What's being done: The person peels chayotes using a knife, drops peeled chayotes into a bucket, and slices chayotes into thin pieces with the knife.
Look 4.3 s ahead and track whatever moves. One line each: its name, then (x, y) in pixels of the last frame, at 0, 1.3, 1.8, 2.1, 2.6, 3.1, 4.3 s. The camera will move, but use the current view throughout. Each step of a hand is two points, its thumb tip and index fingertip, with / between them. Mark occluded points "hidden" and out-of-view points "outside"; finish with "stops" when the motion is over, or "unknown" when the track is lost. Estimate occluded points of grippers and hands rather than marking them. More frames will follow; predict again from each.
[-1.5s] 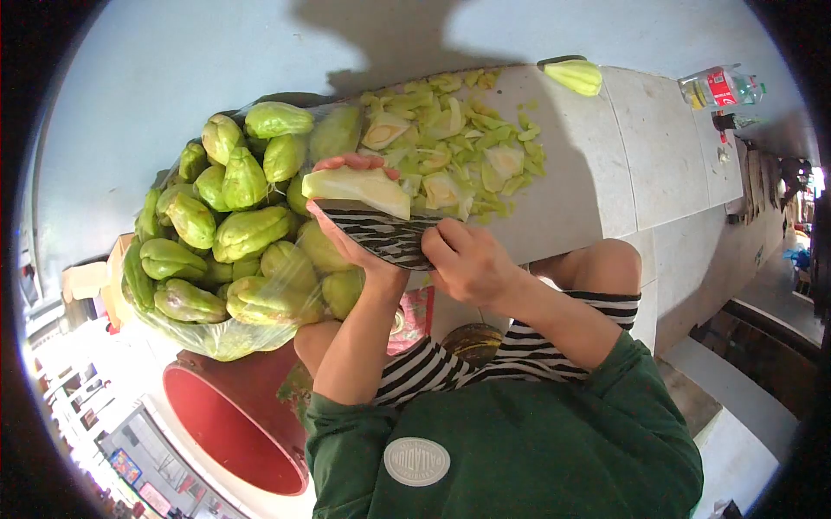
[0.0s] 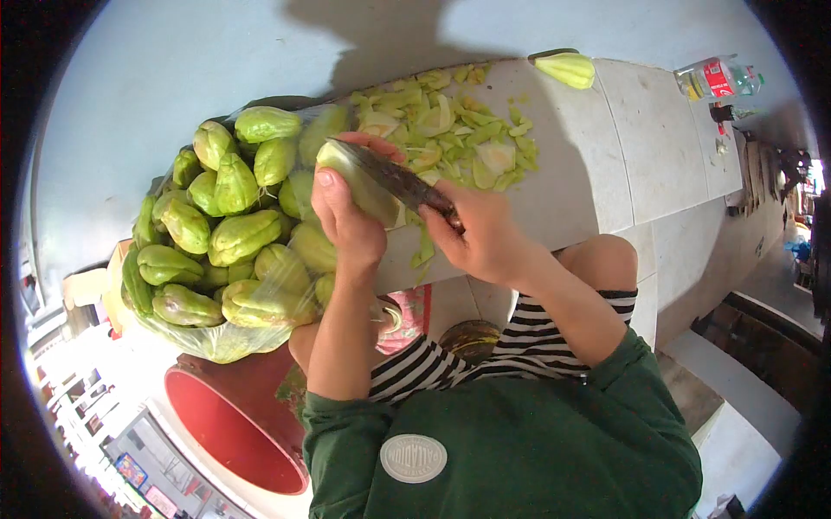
dark cleaver knife: (396, 182) (411, 188) (444, 138) (452, 146) (523, 149) (655, 151) (674, 157)
peeled chayote half: (360, 182) (359, 170) (353, 173) (302, 181) (257, 240) (227, 445) hidden
left hand: (317, 172)/(364, 139) (366, 181)/(357, 154) (368, 185)/(354, 154) (266, 159)/(297, 139) (243, 222)/(276, 201) (220, 444)/(214, 441) (582, 92)/(586, 57)
right hand: (428, 216)/(434, 203) (452, 216)/(456, 205) (475, 177)/(478, 169) (469, 175)/(481, 178) (526, 175)/(535, 181) (650, 180)/(652, 199) (674, 184)/(674, 164)

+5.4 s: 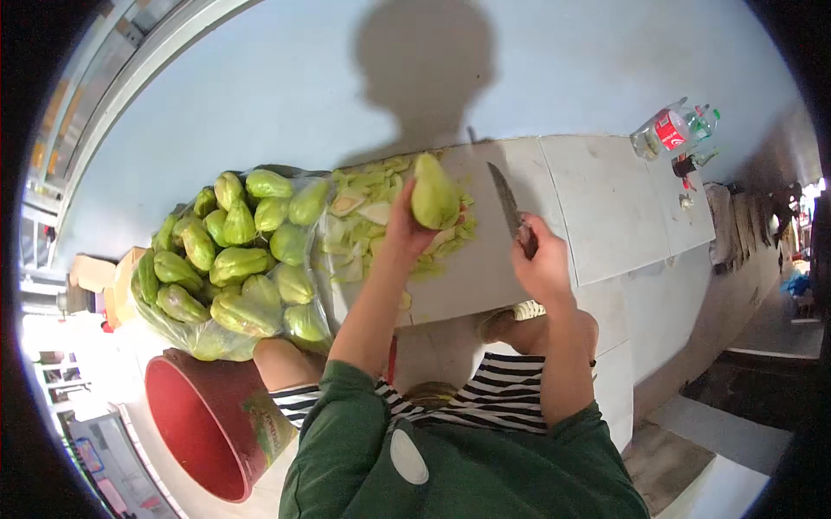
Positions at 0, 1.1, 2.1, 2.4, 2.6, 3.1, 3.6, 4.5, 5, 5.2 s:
dark cleaver knife: (508, 204) (339, 270) (341, 251) (364, 245) (346, 251) (342, 262) (330, 269) (334, 259) stops
pale green chayote: (434, 193) (323, 237) (325, 239) (325, 236) (329, 239) (324, 241) (327, 242) (324, 243) (338, 251) (341, 251)
left hand: (409, 177)/(441, 178) (296, 224)/(310, 211) (298, 223)/(313, 214) (294, 223)/(309, 213) (301, 222)/(317, 214) (291, 216)/(306, 210) (292, 216)/(308, 212) (290, 210)/(304, 205) (300, 221)/(314, 214) (308, 222)/(321, 218)
right hand: (522, 243)/(522, 221) (344, 304)/(352, 292) (347, 281)/(357, 276) (363, 285)/(374, 279) (352, 281)/(361, 273) (350, 293)/(359, 282) (342, 293)/(349, 286) (350, 291)/(355, 280) (347, 287)/(351, 274) (349, 285)/(352, 270)

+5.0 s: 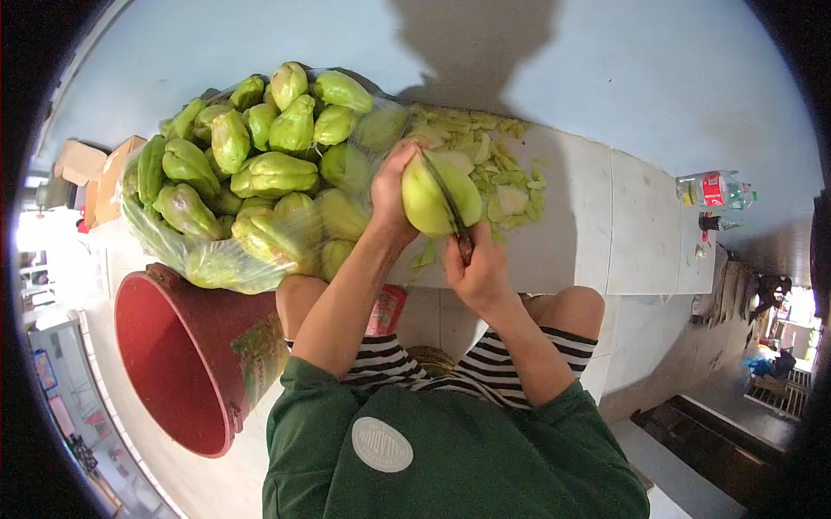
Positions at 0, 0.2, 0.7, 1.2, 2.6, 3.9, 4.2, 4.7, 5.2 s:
dark cleaver knife: (448, 202) (443, 200) (445, 195) (448, 193) (448, 194) (440, 227) (433, 233) (431, 233) (437, 230)
pale green chayote: (438, 195) (437, 195) (439, 194) (442, 194) (444, 198) (470, 209) (457, 206) (460, 206) (471, 206)
left hand: (409, 146)/(426, 144) (413, 150)/(430, 150) (414, 151)/(434, 150) (416, 153)/(435, 151) (404, 140)/(441, 153) (450, 185)/(468, 164) (441, 191)/(459, 167) (442, 186)/(463, 166) (451, 184)/(468, 166)

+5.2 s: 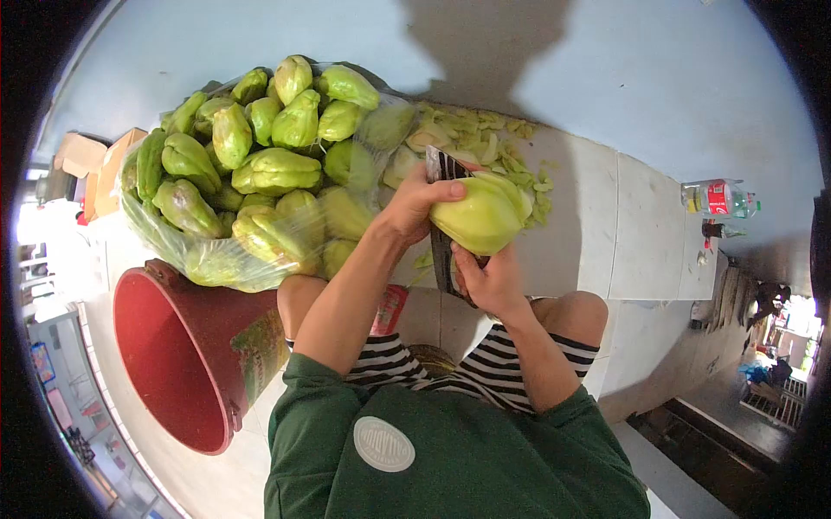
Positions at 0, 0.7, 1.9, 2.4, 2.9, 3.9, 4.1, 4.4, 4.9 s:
dark cleaver knife: (444, 234) (440, 233) (450, 233) (450, 233) (459, 213) (509, 170) (493, 172) (528, 164) (477, 178)
pale green chayote: (480, 211) (478, 208) (462, 180) (465, 181) (419, 176) (452, 182) (457, 188) (490, 165) (426, 170)
pale green chayote half: hidden hidden hidden hidden (470, 159) (452, 122) stops
left hand: (461, 189)/(477, 169) (457, 185)/(472, 167) (440, 165)/(464, 150) (434, 159)/(464, 152) (395, 138)/(442, 136) (439, 186)/(453, 149) (444, 186)/(458, 162) (438, 148)/(403, 105) (387, 134)/(435, 132)
right hand: (457, 244)/(461, 235) (454, 244)/(456, 224) (453, 235)/(459, 212) (453, 234)/(457, 219) (468, 209)/(468, 200) (501, 174)/(506, 183) (483, 187)/(485, 189) (516, 174)/(514, 176) (476, 191)/(471, 198)

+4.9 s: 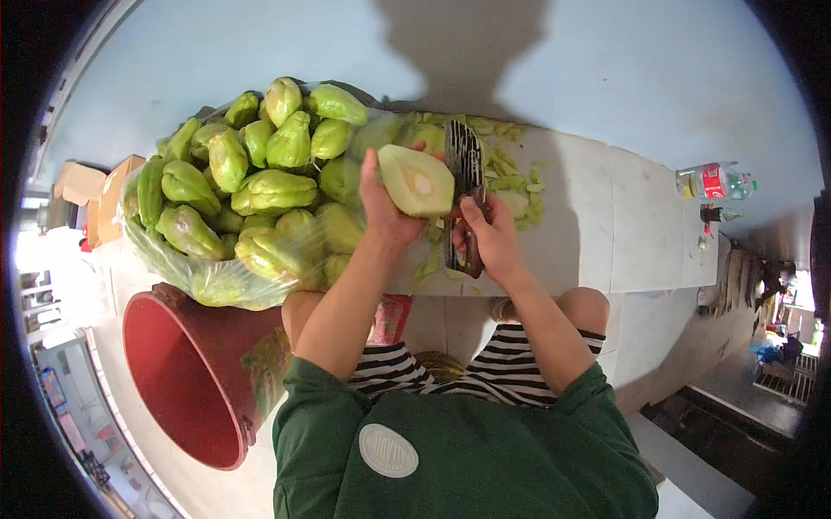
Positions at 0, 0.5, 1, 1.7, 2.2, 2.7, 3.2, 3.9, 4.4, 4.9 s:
dark cleaver knife: (466, 186) (462, 195) (466, 200) (474, 199) (468, 202) (468, 206) (473, 192) (471, 188) (473, 187) (477, 182)
pale green chayote: (417, 182) (382, 162) (395, 173) (413, 182) (400, 176) (396, 175) (420, 187) (421, 189) (434, 203) (437, 193)
left hand: (376, 149)/(422, 144) (333, 126)/(386, 119) (357, 128)/(409, 136) (356, 138)/(423, 149) (341, 136)/(407, 139) (336, 130)/(417, 139) (370, 140)/(428, 155) (376, 140)/(430, 155) (402, 152)/(442, 162) (433, 175)/(442, 163)
right hand: (466, 199)/(462, 205) (478, 211)/(483, 215) (490, 206)/(487, 209) (490, 206)/(485, 205) (490, 205)/(490, 214) (491, 211)/(493, 220) (490, 199)/(489, 208) (491, 192)/(490, 206) (491, 190)/(491, 206) (496, 182)/(496, 198)

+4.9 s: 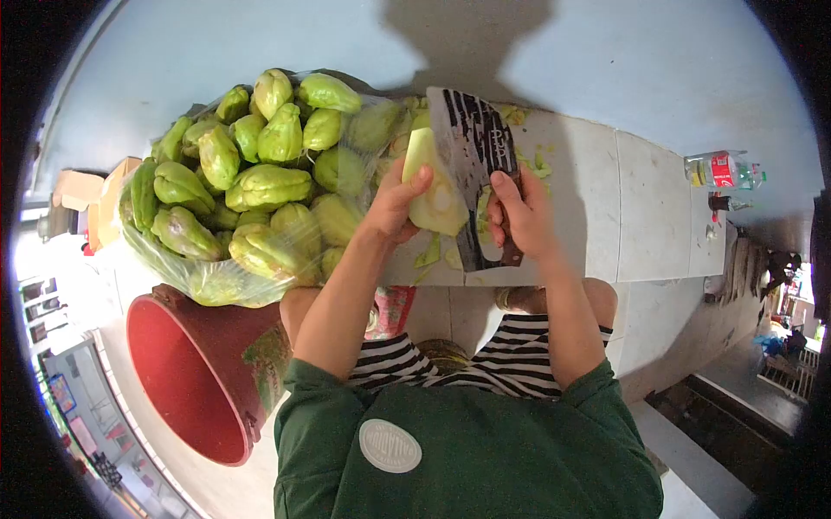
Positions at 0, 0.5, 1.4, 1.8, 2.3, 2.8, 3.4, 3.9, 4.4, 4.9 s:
dark cleaver knife: (476, 171) (456, 181) (401, 209) (404, 205) (402, 195) (404, 184) (427, 176) (465, 188) (474, 197) (472, 194)
pale green chayote: (434, 184) (381, 150) (373, 155) (380, 156) (408, 168) (415, 168) (430, 164) (390, 143) (399, 159) (411, 167)
left hand: (427, 166)/(438, 152) (318, 137)/(371, 113) (317, 153)/(357, 124) (327, 152)/(367, 127) (377, 157)/(398, 144) (371, 157)/(408, 143) (400, 147)/(424, 136) (344, 117)/(386, 104) (364, 117)/(420, 118) (379, 123)/(422, 128)
right hand: (496, 172)/(497, 189) (473, 212)/(482, 199) (441, 253)/(436, 222) (439, 245)/(435, 220) (437, 239)/(435, 214) (438, 236)/(437, 211) (443, 225)/(448, 206) (478, 210)/(477, 207) (490, 205)/(495, 221) (484, 203)/(487, 216)

